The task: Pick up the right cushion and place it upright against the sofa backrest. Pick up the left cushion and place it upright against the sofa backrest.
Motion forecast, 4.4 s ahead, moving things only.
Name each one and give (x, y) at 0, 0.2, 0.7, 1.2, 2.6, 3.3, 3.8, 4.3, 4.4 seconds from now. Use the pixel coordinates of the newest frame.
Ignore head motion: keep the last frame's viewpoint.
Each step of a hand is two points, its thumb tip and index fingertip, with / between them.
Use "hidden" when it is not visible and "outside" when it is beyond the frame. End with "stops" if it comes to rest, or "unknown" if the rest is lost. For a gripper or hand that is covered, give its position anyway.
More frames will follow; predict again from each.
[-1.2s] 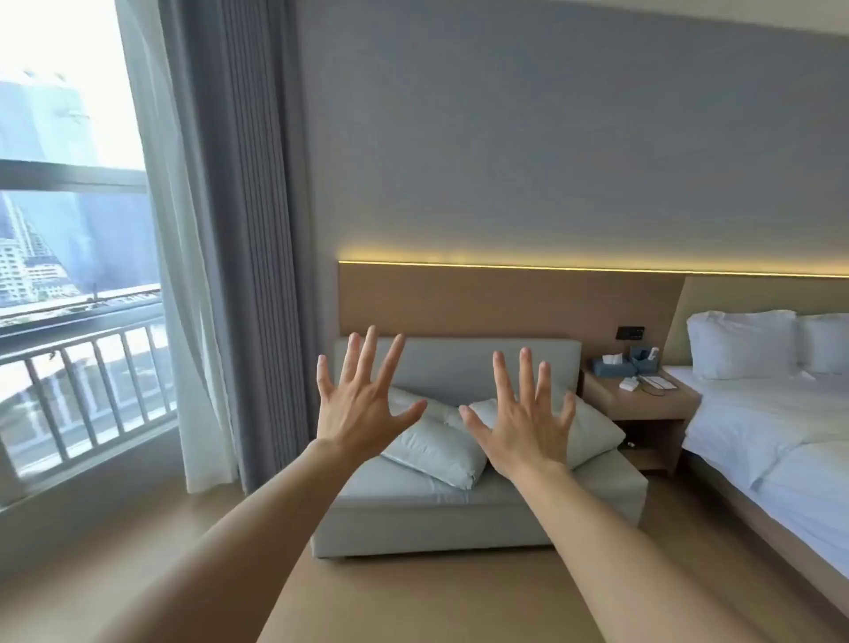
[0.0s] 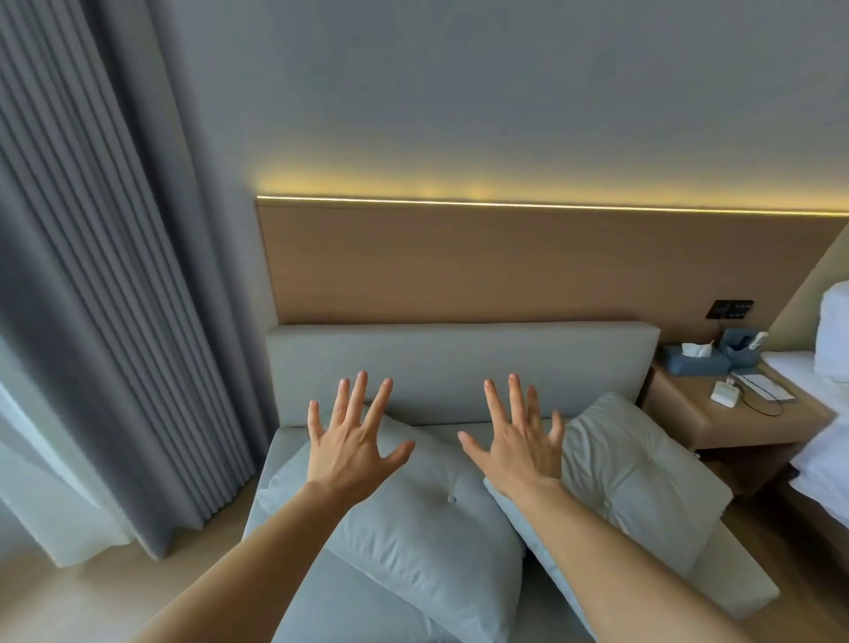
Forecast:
light grey buttoned cushion: (613, 506) (613, 506) (613, 506) (613, 506) (627, 410) (581, 392) stops
left hand: (413, 438)/(385, 377) (432, 405)/(411, 354) (544, 397)/(521, 361) (583, 434)/(540, 418) (622, 371)/(605, 353) (575, 366)/(562, 341) (575, 368)/(562, 331) (466, 411)/(460, 396) (441, 419)/(436, 402)
right hand: (463, 429)/(493, 378) (474, 403)/(502, 361) (571, 394)/(590, 365) (602, 428)/(579, 399) (669, 372)/(662, 353) (616, 368)/(611, 340) (608, 370)/(600, 332) (517, 409)/(508, 406) (492, 419)/(493, 417)

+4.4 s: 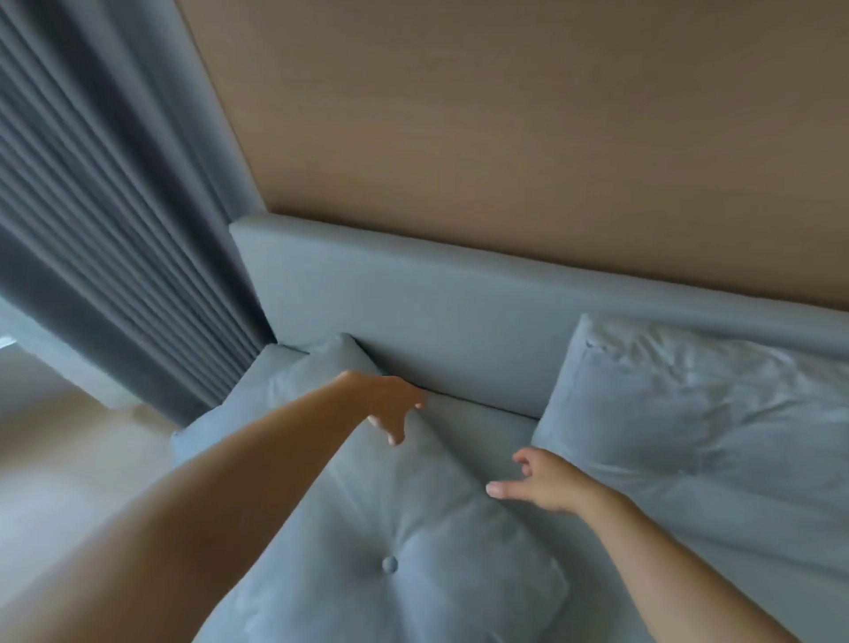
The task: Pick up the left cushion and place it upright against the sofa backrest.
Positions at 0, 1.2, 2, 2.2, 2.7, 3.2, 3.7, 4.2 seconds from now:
light grey buttoned cushion: (365, 510) (357, 491) (339, 345) (361, 342) (359, 353) (361, 351) (389, 362) (385, 351)
left hand: (398, 442)/(417, 400) (361, 444)/(385, 422) (281, 319)/(268, 280) (309, 313)/(307, 267) (319, 327)/(330, 245) (351, 329)/(375, 260) (387, 321)/(401, 278) (409, 340)/(428, 253)
right hand: (479, 494)/(513, 461) (417, 509)/(435, 475) (366, 334)/(392, 274) (381, 334)/(411, 272) (355, 343)/(374, 275) (392, 368)/(362, 368) (426, 359)/(399, 363) (447, 393)/(429, 421)

